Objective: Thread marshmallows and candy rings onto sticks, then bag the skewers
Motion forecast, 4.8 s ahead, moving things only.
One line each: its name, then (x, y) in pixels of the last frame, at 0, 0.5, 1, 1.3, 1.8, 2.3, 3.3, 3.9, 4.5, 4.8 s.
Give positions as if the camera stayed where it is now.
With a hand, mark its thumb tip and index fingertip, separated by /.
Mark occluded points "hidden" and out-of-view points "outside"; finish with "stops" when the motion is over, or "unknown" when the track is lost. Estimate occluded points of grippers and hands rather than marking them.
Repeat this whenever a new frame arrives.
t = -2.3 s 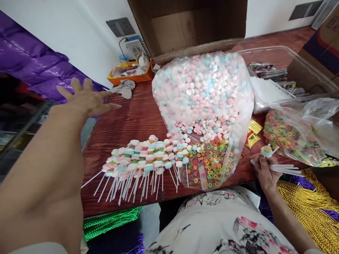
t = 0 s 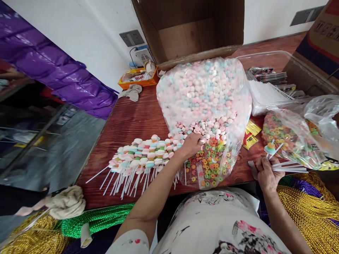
bundle of white sticks: (288, 167) (220, 149) (213, 166) (215, 169) (211, 169) (215, 161) (211, 159) (209, 161) (224, 161) (256, 150)
skewer with blue marshmallows: (271, 148) (204, 144) (201, 157) (205, 159) (196, 159) (195, 154) (199, 149) (195, 152) (206, 154) (233, 141)
pale blue-white marshmallow: (202, 141) (197, 146) (185, 150) (189, 150) (189, 149) (187, 148) (195, 145) (191, 149) (201, 149) (232, 133)
left hand: (200, 143)/(203, 143) (199, 151)/(196, 136) (188, 155)/(183, 143) (192, 156)/(186, 147) (187, 153)/(188, 150) (186, 155)/(188, 150) (195, 153)/(195, 142) (190, 153)/(191, 143) (194, 151)/(197, 142) (182, 141)/(184, 134)
right hand: (262, 157)/(263, 159) (207, 154)/(206, 160) (211, 170)/(202, 163) (216, 172)/(206, 162) (203, 171)/(199, 178) (202, 164)/(197, 163) (205, 164)/(202, 165) (204, 166)/(203, 172) (213, 164)/(210, 168) (232, 152)/(230, 153)

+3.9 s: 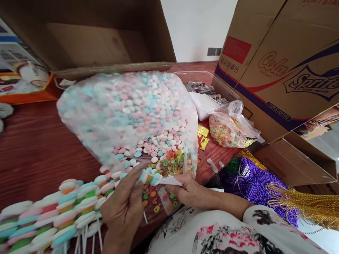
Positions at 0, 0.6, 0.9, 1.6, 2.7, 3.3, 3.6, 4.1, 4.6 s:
bundle of white sticks: (171, 181) (187, 172) (210, 150) (193, 163) (203, 152) (204, 155) (203, 158) (195, 164) (195, 165)
skewer with blue marshmallows: (151, 178) (165, 174) (191, 149) (175, 162) (186, 154) (187, 156) (186, 158) (181, 163) (181, 164)
pale blue-white marshmallow: (144, 176) (158, 171) (187, 142) (175, 163) (184, 151) (185, 153) (184, 157) (179, 162) (179, 163)
left hand: (144, 182)/(142, 169) (149, 177)/(152, 165) (128, 172)/(130, 162) (167, 163)/(169, 155) (151, 177)/(158, 174) (158, 169)/(162, 168) (159, 171)/(164, 167) (163, 168)/(167, 168) (169, 172)/(172, 172)
right hand: (166, 188)/(167, 196) (176, 181)/(174, 187) (192, 160)/(191, 162) (180, 172)/(186, 182) (190, 163)/(195, 171) (191, 165)/(194, 171) (190, 167)/(194, 174) (189, 169)/(193, 176) (190, 170)/(189, 174)

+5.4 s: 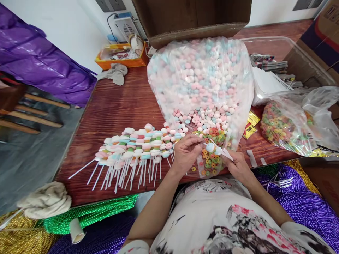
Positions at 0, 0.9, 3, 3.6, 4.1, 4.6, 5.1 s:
bundle of white sticks: (227, 154) (225, 156) (247, 146) (236, 152) (237, 151) (234, 152) (230, 154)
skewer with blue marshmallows: (213, 148) (211, 149) (229, 140) (220, 146) (221, 144) (220, 145) (213, 148)
pale blue-white marshmallow: (210, 147) (208, 148) (228, 139) (219, 145) (220, 143) (218, 144) (212, 148)
green candy ring: (203, 143) (200, 140) (225, 134) (215, 141) (216, 139) (213, 140) (208, 144)
left hand: (204, 144)/(206, 142) (199, 141)/(195, 135) (195, 132)/(196, 135) (191, 161)/(195, 161) (201, 135)/(198, 140) (196, 144)/(199, 143) (199, 140)/(200, 137)
right hand: (223, 157)/(225, 163) (220, 157)/(222, 165) (234, 149)/(236, 158) (227, 156)/(232, 165) (228, 155)/(232, 163) (227, 155)/(231, 164) (223, 157)/(228, 167)

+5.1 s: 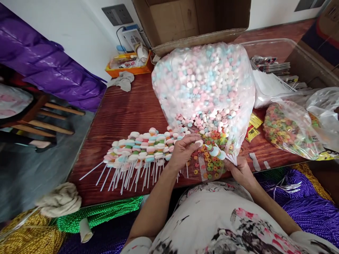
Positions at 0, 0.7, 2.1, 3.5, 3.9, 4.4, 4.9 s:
bundle of white sticks: (231, 157) (220, 162) (209, 163) (250, 146) (255, 147) (239, 163) (219, 166)
skewer with blue marshmallows: (215, 151) (208, 153) (195, 156) hidden hidden hidden hidden
white skewer stick: hidden hidden hidden hidden hidden (222, 151) (208, 156)
pale blue-white marshmallow: (214, 151) (207, 153) (197, 154) hidden hidden hidden hidden
pale pink marshmallow: (199, 143) (196, 144) (186, 149) hidden hidden hidden hidden
green candy ring: (209, 147) (202, 149) hidden hidden hidden hidden hidden
left hand: (200, 143)/(201, 140) (197, 148)/(194, 143) (183, 149)/(188, 141) (200, 132)/(201, 134) (198, 130)/(200, 131) (202, 152)/(196, 142) (200, 154)/(194, 146)
right hand: (225, 160)/(230, 170) (220, 163)/(216, 168) (206, 165)/(210, 173) (240, 147)/(235, 143) (242, 146)/(236, 145) (228, 163)/(220, 161) (222, 167)/(207, 159)

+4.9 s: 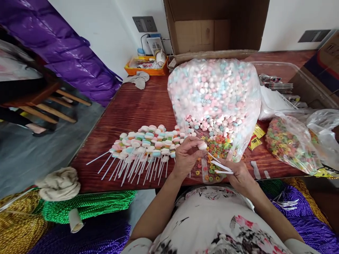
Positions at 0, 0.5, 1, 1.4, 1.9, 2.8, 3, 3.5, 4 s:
bundle of white sticks: (223, 168) (223, 162) (220, 156) (257, 147) (242, 159) (225, 165) (225, 165) (217, 161) (221, 159)
white skewer stick: (213, 157) (210, 156) (209, 153) (235, 142) (231, 153) (213, 156) (211, 157) (204, 153) (211, 152)
pink marshmallow: (202, 145) (201, 144) (205, 143) (217, 146) (229, 149) (211, 153) (208, 153) (203, 147) (208, 147)
orange candy ring: hidden hidden hidden hidden hidden (205, 147) (204, 144) (203, 140) (207, 141)
left hand: (208, 152)/(204, 144) (203, 147)/(202, 145) (206, 146)/(204, 144) (197, 142)/(199, 138) (208, 149)/(209, 149) (205, 150)/(205, 146) (202, 146)/(203, 143) (199, 141)/(200, 140) (204, 146)/(207, 141)
right hand: (226, 169)/(212, 159) (215, 165)/(211, 173) (208, 159)/(201, 156) (239, 150)/(234, 144) (235, 162)/(233, 172) (223, 168)/(213, 165) (217, 167)/(211, 173) (208, 162)/(204, 172) (216, 161)/(210, 165)

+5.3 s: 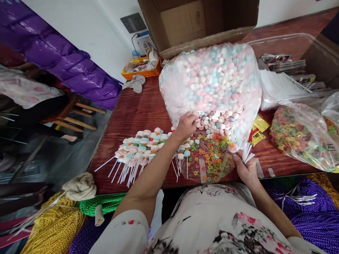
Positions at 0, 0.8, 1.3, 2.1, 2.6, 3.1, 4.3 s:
bundle of white sticks: (247, 153) (239, 157) (214, 167) (205, 173) (214, 165) (215, 162) (228, 159)
white skewer stick: (234, 149) (224, 147) (206, 157) (197, 160) (205, 155) (203, 153) (217, 151)
pink marshmallow: (233, 148) (228, 152) (211, 159) (198, 164) (208, 157) (208, 158) (222, 157)
pink marshmallow: hidden hidden (193, 147) (192, 146) (194, 147) (204, 152) (217, 151)
orange candy ring: (230, 144) (225, 148) (206, 157) (195, 159) (202, 153) hidden (220, 155)
right hand: (233, 154)/(237, 166) (228, 160)/(229, 170) (217, 169)/(209, 171) (203, 171)/(207, 180) (212, 167)/(209, 174) (207, 164)/(210, 174) (224, 163)/(224, 171)

